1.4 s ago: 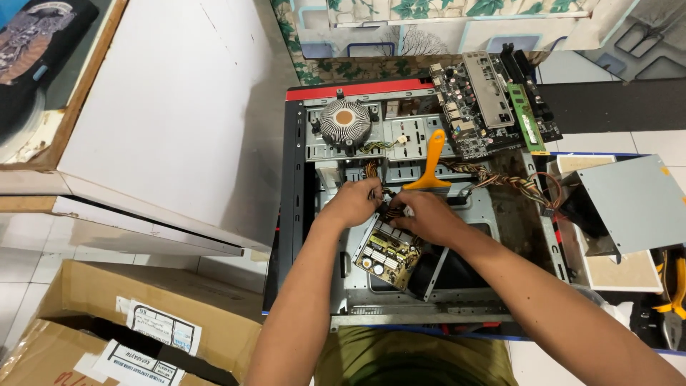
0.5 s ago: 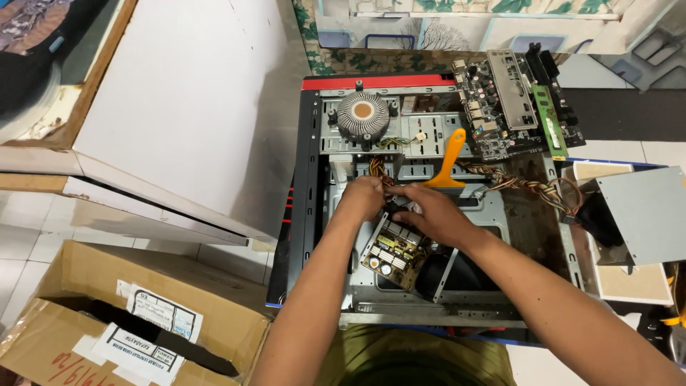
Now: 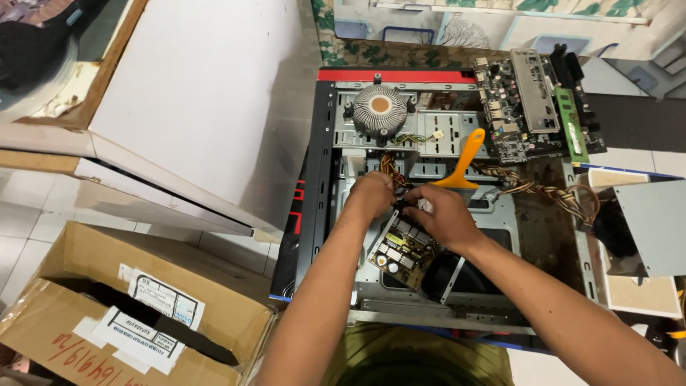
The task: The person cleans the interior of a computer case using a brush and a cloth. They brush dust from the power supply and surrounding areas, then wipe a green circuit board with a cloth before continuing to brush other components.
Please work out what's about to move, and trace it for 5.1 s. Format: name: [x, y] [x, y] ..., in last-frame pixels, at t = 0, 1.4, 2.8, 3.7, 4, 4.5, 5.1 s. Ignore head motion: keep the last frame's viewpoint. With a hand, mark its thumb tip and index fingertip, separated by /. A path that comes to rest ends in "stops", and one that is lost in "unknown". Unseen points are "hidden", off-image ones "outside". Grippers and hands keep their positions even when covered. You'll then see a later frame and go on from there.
small white cloth: [424, 205] [420, 208] [423, 205] [427, 201] [437, 195] [428, 205] [425, 206]
left hand: [385, 194]/[392, 200] [384, 195]/[394, 197] [391, 198]/[395, 201] [398, 203]/[396, 197] [397, 203]/[396, 196] [392, 210]/[398, 199] [392, 201]/[397, 196]
right hand: [404, 211]/[405, 199] [403, 209]/[400, 198] [406, 209]/[406, 206] [405, 211]/[404, 204] [418, 201]/[416, 193] [406, 216]/[407, 206] [405, 211]/[404, 206]

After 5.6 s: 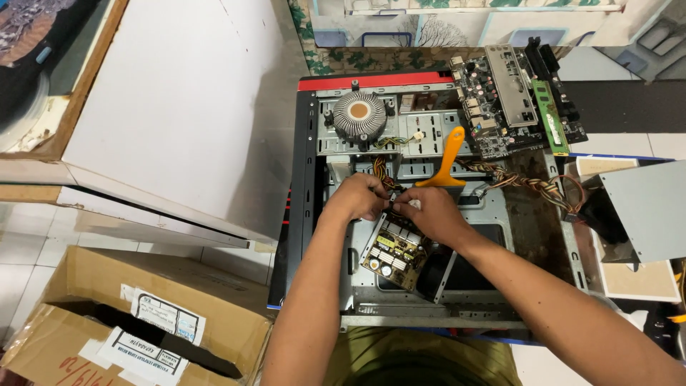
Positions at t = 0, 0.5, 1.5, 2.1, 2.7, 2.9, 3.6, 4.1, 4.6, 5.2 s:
small white cloth: [414, 203] [416, 202] [414, 202] [433, 187] [426, 197] [426, 194] [475, 192] [518, 191] [470, 261] [533, 216]
multicolored power supply cable bundle: [386, 180] [387, 181] [386, 180] [387, 180] [390, 180] [391, 182] [404, 186] [409, 196] [417, 213] [427, 210]
left hand: [387, 204]/[387, 198] [388, 202]/[386, 198] [386, 200]/[387, 198] [379, 199]/[384, 201] [383, 193]/[383, 194] [384, 177]/[381, 187] [388, 191]/[384, 193] [417, 176]/[394, 193] [394, 190]/[407, 190] [422, 208]/[424, 210]
right hand: [396, 206]/[393, 204] [396, 206]/[394, 203] [394, 210]/[394, 206] [420, 188]/[419, 191] [413, 199]/[410, 199] [412, 190]/[412, 196] [466, 159]/[462, 166] [488, 178]/[491, 183] [439, 251]/[455, 272] [623, 136]/[626, 145]

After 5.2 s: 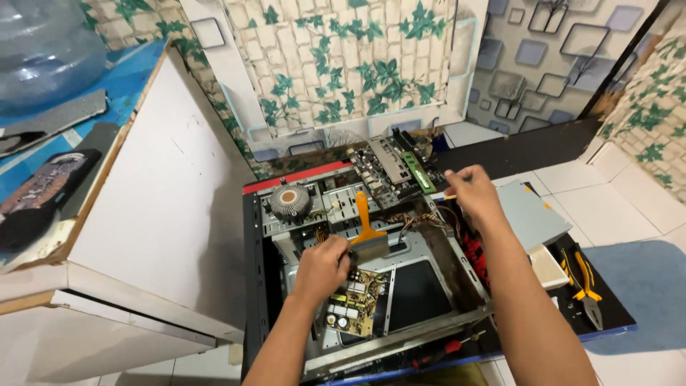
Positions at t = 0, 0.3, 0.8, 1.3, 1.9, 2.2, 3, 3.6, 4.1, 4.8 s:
green RAM stick: [418, 173] [417, 172] [399, 159] [296, 215] [334, 215] [339, 227] [334, 231] [316, 227] [314, 226] [337, 240]
small white cloth: [405, 233] [419, 212] [441, 180] [351, 215] [334, 227] [352, 202] [347, 208] [344, 222] stops
multicolored power supply cable bundle: [349, 255] [345, 254] [345, 248] [330, 249] [330, 249] [330, 249] [330, 249] [330, 249] [330, 249] hidden
left hand: [345, 254]/[346, 255] [343, 255]/[344, 254] [349, 245]/[350, 244] [305, 225]/[309, 218] [337, 233]/[332, 212] [338, 243]/[343, 221] [332, 244]/[340, 226] [311, 222]/[309, 227] [308, 219]/[308, 226] [334, 232]/[330, 239]
right hand: [448, 173]/[457, 178] [428, 184]/[445, 182] [414, 182]/[428, 164] [352, 230]/[334, 205] [334, 230]/[329, 222] [349, 206]/[349, 192] [343, 211]/[345, 203] [340, 223]/[337, 222] [335, 228]/[336, 228] [336, 226]/[335, 230]

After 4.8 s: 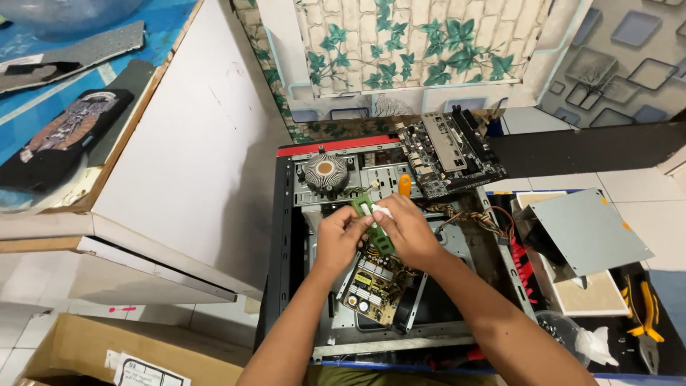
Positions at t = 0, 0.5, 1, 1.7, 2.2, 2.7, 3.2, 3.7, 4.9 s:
green RAM stick: [373, 225] [376, 229] [371, 226] [371, 229] [374, 230] [363, 222] [358, 218] [346, 213] [361, 232]
small white cloth: [381, 211] [386, 207] [381, 211] [383, 212] [385, 211] [377, 219] [374, 222] [369, 231] [386, 207]
left hand: [371, 217]/[366, 224] [375, 218]/[373, 227] [371, 214]/[371, 222] [371, 217]/[370, 227] [373, 220]/[369, 230] [360, 209]/[363, 217] [351, 207]/[354, 214] [340, 199]/[344, 201] [358, 205]/[378, 202]
right hand: [376, 213]/[374, 216] [382, 208]/[378, 213] [378, 215]/[377, 218] [378, 213]/[376, 217] [379, 212]/[378, 216] [371, 220]/[372, 223] [367, 226]/[369, 226] [364, 236]/[363, 240] [378, 206]/[379, 198]

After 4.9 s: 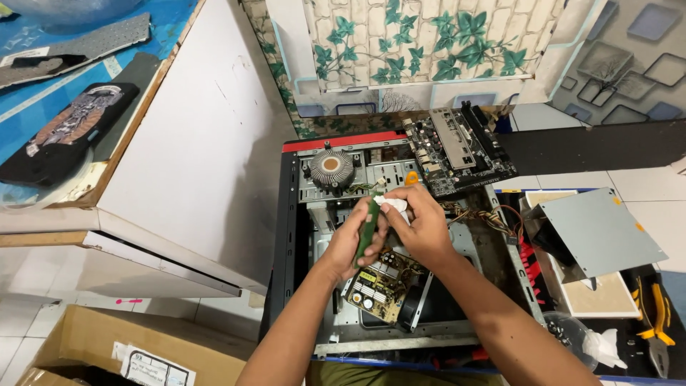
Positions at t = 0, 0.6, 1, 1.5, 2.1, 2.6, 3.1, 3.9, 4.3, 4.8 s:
orange-handled paintbrush: [412, 180] [412, 180] [412, 180] [412, 180] [412, 180] [412, 180] [412, 180] [412, 180] [332, 228] [318, 245]
green RAM stick: [367, 229] [367, 234] [358, 224] [359, 225] [336, 214] [342, 217] [358, 219] [277, 216] [251, 206] [251, 202]
small white cloth: [392, 205] [386, 224] [374, 241] [375, 239] [379, 219] [377, 212] [375, 231] [293, 208] [270, 201] [271, 201]
left hand: [364, 202]/[384, 199] [368, 204]/[385, 204] [358, 197]/[376, 194] [365, 200]/[384, 209] [320, 190]/[349, 189] [330, 191]/[359, 197] [373, 206]/[376, 211] [277, 204]/[280, 201] [250, 198]/[251, 197] [252, 197]/[252, 196]
right hand: [385, 203]/[386, 196] [376, 222]/[371, 217] [366, 242]/[362, 240] [364, 239]/[363, 237] [373, 218]/[368, 210] [376, 211]/[370, 201] [362, 232]/[365, 225] [429, 223]/[430, 222] [396, 197]/[406, 171] [396, 206]/[411, 203]

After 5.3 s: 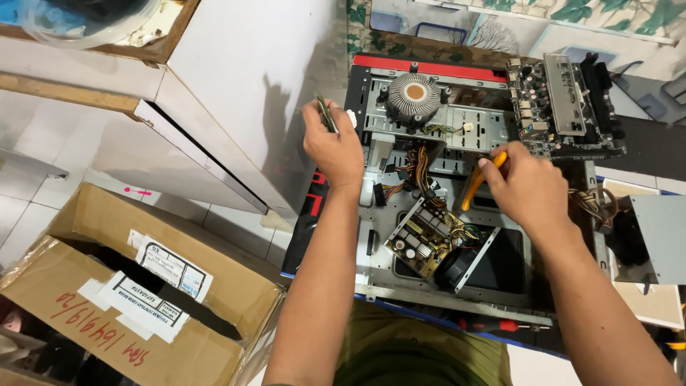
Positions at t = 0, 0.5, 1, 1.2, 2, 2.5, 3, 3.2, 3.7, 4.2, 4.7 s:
orange-handled paintbrush: [473, 188] [506, 187] [403, 200] [376, 203] [365, 242] [403, 187] [592, 225] [609, 243] [575, 227] [564, 253] [562, 250]
green RAM stick: [327, 114] [327, 112] [324, 111] [324, 112] [324, 108] [325, 112] [359, 113] [387, 122] [426, 154] [444, 171] [442, 172]
small white cloth: [350, 118] [351, 117] [349, 116] [350, 117] [351, 118] [351, 117] [386, 124] [408, 137] [428, 180] hidden hidden
left hand: [331, 108]/[331, 108] [331, 106]/[331, 108] [330, 105]/[328, 105] [328, 106]/[327, 104] [329, 105]/[330, 105] [331, 105]/[330, 104] [373, 107]/[372, 100] [399, 118]/[400, 114] [432, 163]/[435, 160] [441, 185]/[438, 178] [441, 185]/[435, 176]
right hand: [484, 162]/[498, 161] [537, 168]/[541, 164] [417, 183]/[416, 179] [386, 186]/[387, 184] [372, 216]/[374, 210] [434, 168]/[435, 164] outside/[685, 247] outside [595, 247]/[587, 232] [580, 246]/[581, 246] [580, 247]/[590, 230]

